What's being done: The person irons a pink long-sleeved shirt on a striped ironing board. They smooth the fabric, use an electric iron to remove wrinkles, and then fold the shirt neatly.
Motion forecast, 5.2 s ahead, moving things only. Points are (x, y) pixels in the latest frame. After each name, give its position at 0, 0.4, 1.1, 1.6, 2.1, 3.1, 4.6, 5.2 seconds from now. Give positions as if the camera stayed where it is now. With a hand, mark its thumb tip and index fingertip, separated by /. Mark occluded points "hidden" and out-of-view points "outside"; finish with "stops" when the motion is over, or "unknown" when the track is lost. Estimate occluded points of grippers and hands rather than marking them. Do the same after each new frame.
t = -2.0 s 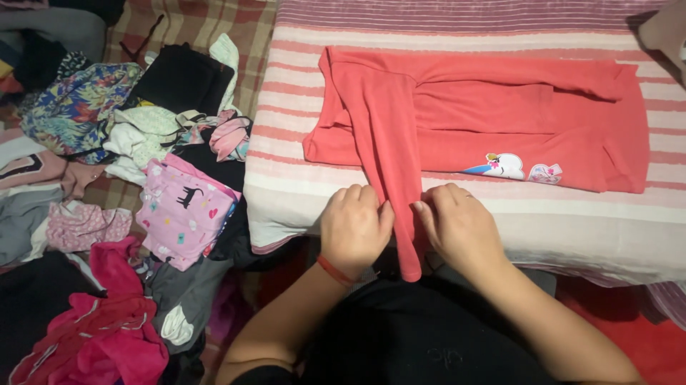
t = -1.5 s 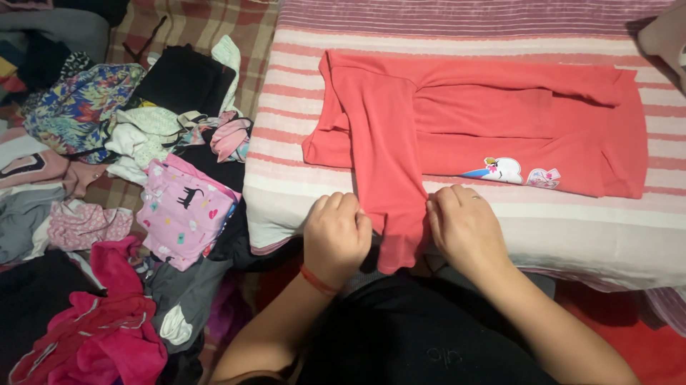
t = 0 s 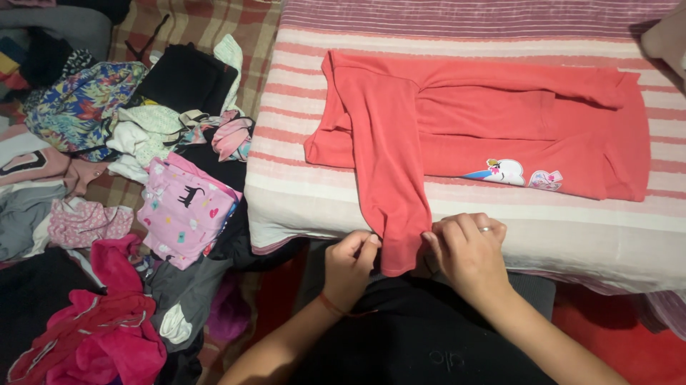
left hand: (373, 237)/(378, 247) (383, 238)/(383, 244) (378, 235)/(381, 246) (367, 233)/(371, 241) (381, 240)/(377, 243) (370, 99)/(359, 130) (403, 109)/(385, 66) (346, 73)/(327, 68)
right hand: (426, 232)/(436, 232) (423, 235)/(434, 234) (424, 236)/(435, 235) (430, 235)/(439, 236) (429, 235)/(437, 233) (497, 152)/(494, 144) (481, 137)/(510, 87) (358, 207)/(353, 177)

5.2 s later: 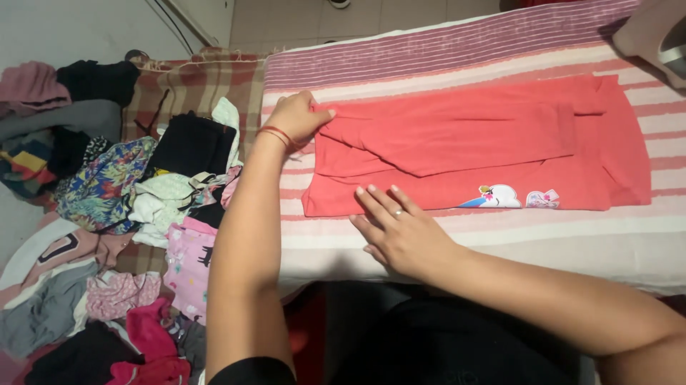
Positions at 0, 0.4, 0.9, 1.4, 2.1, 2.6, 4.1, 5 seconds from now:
pink long-sleeved shirt with rainbow print: (469, 150) (468, 148) (462, 150) (489, 163) (480, 154) (480, 154) (489, 156) outside
left hand: (334, 118)/(315, 115) (316, 109)/(313, 112) (420, 11)/(415, 30) (528, 82)/(514, 68) (428, 207)/(438, 183) (488, 162)/(451, 114) (473, 114)/(458, 102) (678, 234)/outside
right hand: (364, 249)/(355, 219) (346, 246)/(343, 212) (431, 253)/(429, 217) (566, 255)/(570, 214) (468, 177)/(475, 130) (459, 144)/(468, 99) (494, 219)/(482, 182) outside

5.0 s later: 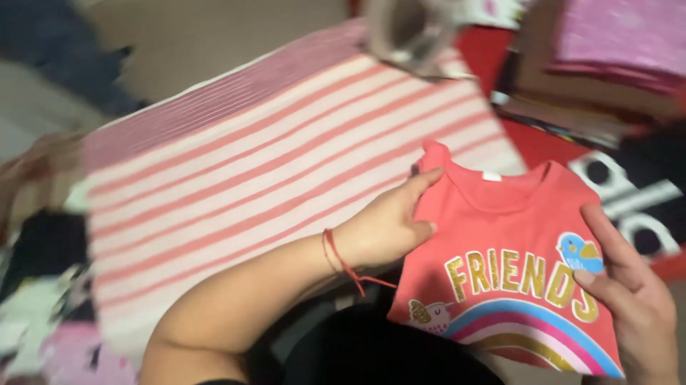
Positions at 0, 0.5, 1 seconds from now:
pink long-sleeved shirt with rainbow print: (509, 262) outside (629, 21)
left hand: (430, 226)/(437, 168) (584, 25)/outside (566, 5)/outside
right hand: (577, 273)/(588, 209) outside (678, 33)/outside

